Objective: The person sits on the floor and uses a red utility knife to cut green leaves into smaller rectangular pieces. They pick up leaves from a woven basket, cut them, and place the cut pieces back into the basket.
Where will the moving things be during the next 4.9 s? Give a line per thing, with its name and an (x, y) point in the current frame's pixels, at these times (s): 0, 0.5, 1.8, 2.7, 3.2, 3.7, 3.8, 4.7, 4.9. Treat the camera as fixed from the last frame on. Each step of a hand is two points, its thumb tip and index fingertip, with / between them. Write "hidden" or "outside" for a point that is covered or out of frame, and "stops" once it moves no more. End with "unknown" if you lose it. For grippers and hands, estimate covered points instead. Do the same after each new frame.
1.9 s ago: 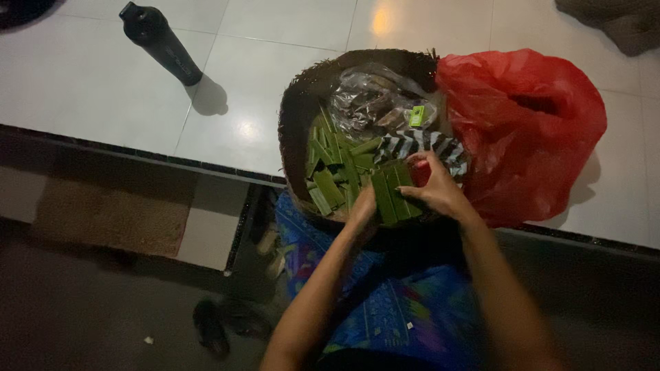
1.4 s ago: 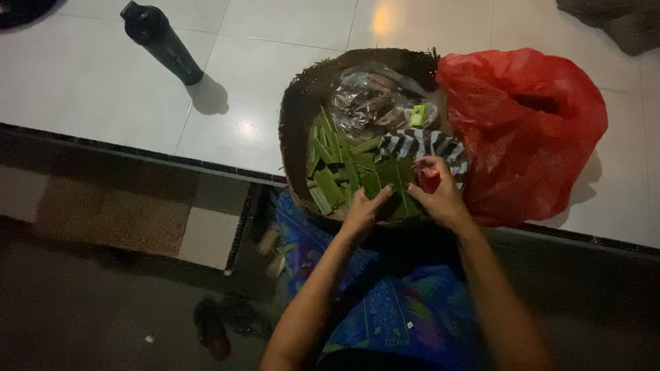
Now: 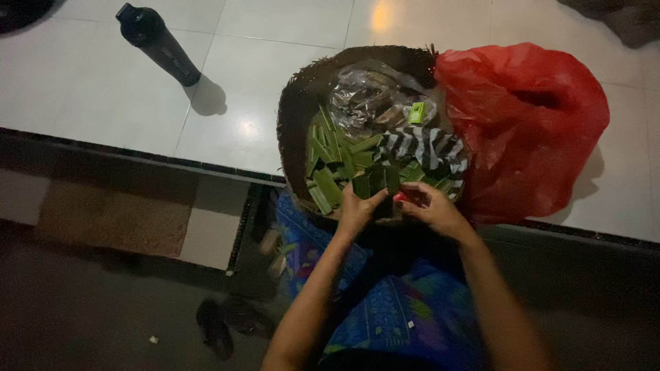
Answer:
red stapler-like tool: (405, 198) (412, 193) (420, 195) (426, 181) (429, 175) (391, 193) (400, 186) (372, 187) (370, 194)
green leaf square: (376, 183) (380, 185) (398, 195) (442, 185) stops
left hand: (386, 189)/(379, 179) (391, 194)/(385, 186) (399, 194)/(396, 188) (399, 177)/(393, 168) (398, 202)/(407, 183) (361, 202)/(358, 195) (365, 212)/(362, 199) (369, 208)/(366, 204) (360, 196)/(361, 193)
right hand: (402, 205)/(400, 187) (406, 198)/(408, 186) (418, 202)/(414, 178) (472, 124)/(472, 109) (415, 163)/(415, 167) (384, 201)/(386, 196) (389, 194)/(393, 191) (370, 191)/(374, 173) (361, 199)/(355, 183)

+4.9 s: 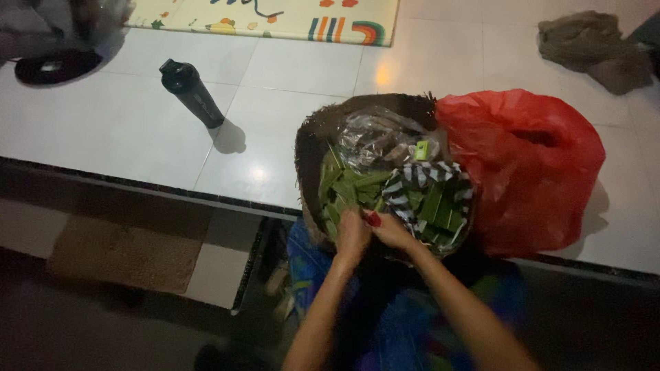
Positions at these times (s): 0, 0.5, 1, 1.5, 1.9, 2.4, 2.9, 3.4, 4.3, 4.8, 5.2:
red stapler-like tool: (373, 220) (412, 194) (411, 199) (407, 204) (404, 206) (413, 201) (415, 201) (414, 202) (377, 219) (381, 211) (389, 199)
green leaf square: hidden hidden hidden hidden hidden (371, 168) (381, 187) (381, 183) (324, 182) (329, 174) (342, 182)
left hand: (364, 219)/(365, 216) (374, 188)/(375, 173) (369, 204)/(369, 191) (357, 198)/(357, 192) (352, 197)/(355, 190) (365, 180)/(351, 162) (372, 201)/(366, 195) (359, 202)/(352, 193) (326, 187)/(320, 182) (333, 191)/(323, 178) (343, 191)/(333, 187)
right hand: (365, 224)/(359, 209) (402, 201)/(406, 200) (402, 207)/(404, 205) (399, 209)/(401, 192) (397, 213)/(399, 195) (397, 202)/(403, 198) (397, 202)/(403, 191) (397, 199)/(402, 188) (383, 226)/(375, 215) (386, 219)/(380, 204) (380, 210)/(379, 197)

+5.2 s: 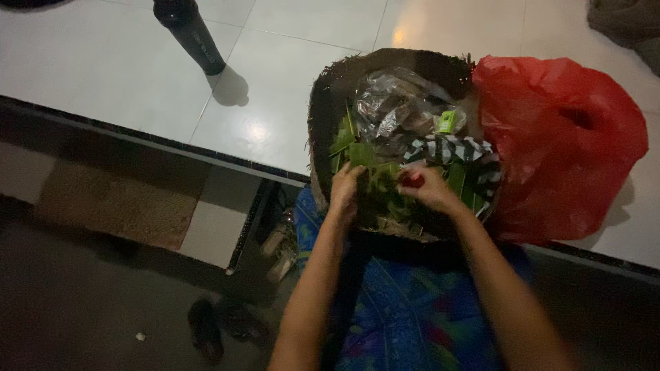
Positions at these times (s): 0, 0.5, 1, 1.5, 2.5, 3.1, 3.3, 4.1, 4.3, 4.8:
red stapler-like tool: (411, 180) (420, 169) (403, 172) (439, 165) (427, 168) (420, 181) (438, 173) (409, 183) (412, 181) (387, 188)
green leaf square: (362, 157) (384, 165) (382, 161) (394, 168) (391, 170) (383, 167) (386, 174) (389, 178) (387, 175) (377, 161)
left hand: (363, 167)/(350, 161) (384, 178)/(375, 165) (384, 174)/(381, 163) (381, 169)/(376, 163) (390, 178)/(388, 169) (384, 183)/(379, 178) (389, 181)/(388, 171) (393, 189)/(393, 174) (390, 182)/(382, 167) (375, 165)/(370, 159)
right hand: (401, 191)/(401, 176) (400, 174)/(404, 162) (390, 173)/(401, 160) (410, 168)/(415, 162) (405, 175)/(414, 161) (409, 183)/(410, 170) (426, 160)/(429, 155) (407, 190)/(411, 173) (403, 188)/(411, 164) (389, 189)/(383, 189)

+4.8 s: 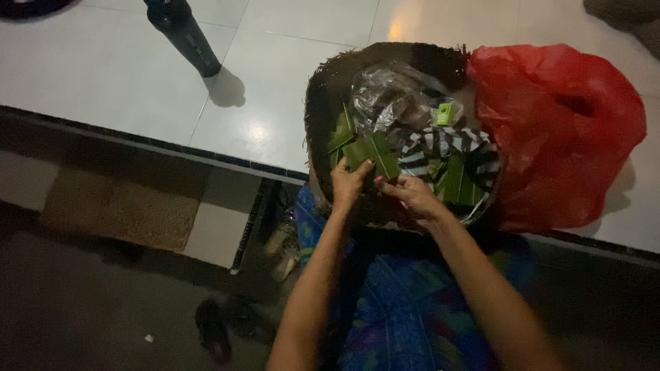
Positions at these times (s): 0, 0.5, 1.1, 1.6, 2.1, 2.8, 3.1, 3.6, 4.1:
red stapler-like tool: (382, 182) (397, 199) (487, 158) (425, 164) (375, 169) (376, 177) (379, 180) (410, 171) (413, 167)
green leaf square: (371, 156) (368, 153) (451, 151) (448, 162) stops
left hand: (369, 160)/(364, 154) (367, 157)/(361, 152) (367, 165)/(360, 157) (330, 159)/(333, 154) (333, 160)/(335, 157) (333, 161)/(335, 157) (333, 163)/(336, 158) (371, 169)/(378, 165) (379, 174)/(377, 169)
right hand: (383, 184)/(378, 184) (390, 173)/(384, 177) (471, 156)/(493, 144) (414, 164)/(418, 155) (368, 178)/(377, 162) (379, 188)/(379, 172) (378, 195)/(381, 176) (392, 175)/(394, 164) (391, 170)/(396, 164)

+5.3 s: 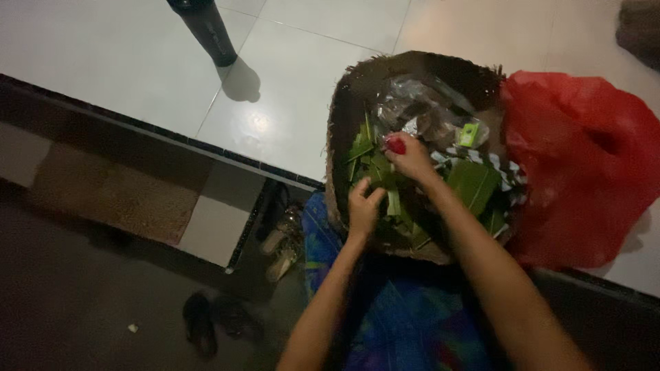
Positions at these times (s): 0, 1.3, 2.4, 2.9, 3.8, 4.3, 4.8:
red stapler-like tool: (396, 145) (428, 191) (383, 145) (429, 186) (427, 205) (447, 202) (446, 210)
green leaf square: (386, 185) (361, 171) (370, 192) (388, 176) (400, 184) (408, 198) (405, 198)
left hand: (381, 189)/(381, 181) (347, 173)/(343, 160) (396, 212)/(391, 199) (383, 184)/(369, 170) (397, 200)/(394, 189) (403, 198)/(400, 186) (407, 199)/(391, 179)
right hand: (386, 153)/(390, 137) (407, 199)/(414, 180) (367, 152)/(377, 142) (412, 194)/(415, 180) (412, 207)/(423, 198) (421, 207)/(428, 196) (423, 207)/(431, 194)

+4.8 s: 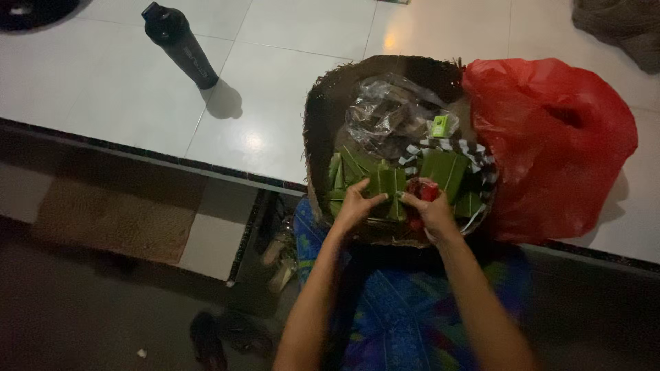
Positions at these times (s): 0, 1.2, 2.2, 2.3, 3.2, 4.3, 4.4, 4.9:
red stapler-like tool: (424, 197) (412, 174) (400, 185) (382, 197) (409, 191) (366, 160) (368, 155) (405, 168)
green leaf square: (387, 191) (381, 182) (364, 169) (361, 169) (356, 167) (296, 160) (293, 161) (355, 162)
left hand: (389, 192)/(373, 175) (380, 193)/(371, 184) (364, 180)/(353, 177) (361, 176)/(356, 171) (354, 169)/(355, 167) (298, 157)/(302, 154) (295, 159)/(299, 155) (365, 166)/(356, 165)
right hand: (402, 196)/(409, 183) (402, 181)/(407, 153) (390, 192)/(395, 177) (381, 203)/(384, 193) (412, 163)/(393, 176) (360, 172)/(371, 156) (359, 165)/(371, 149) (379, 181)/(388, 173)

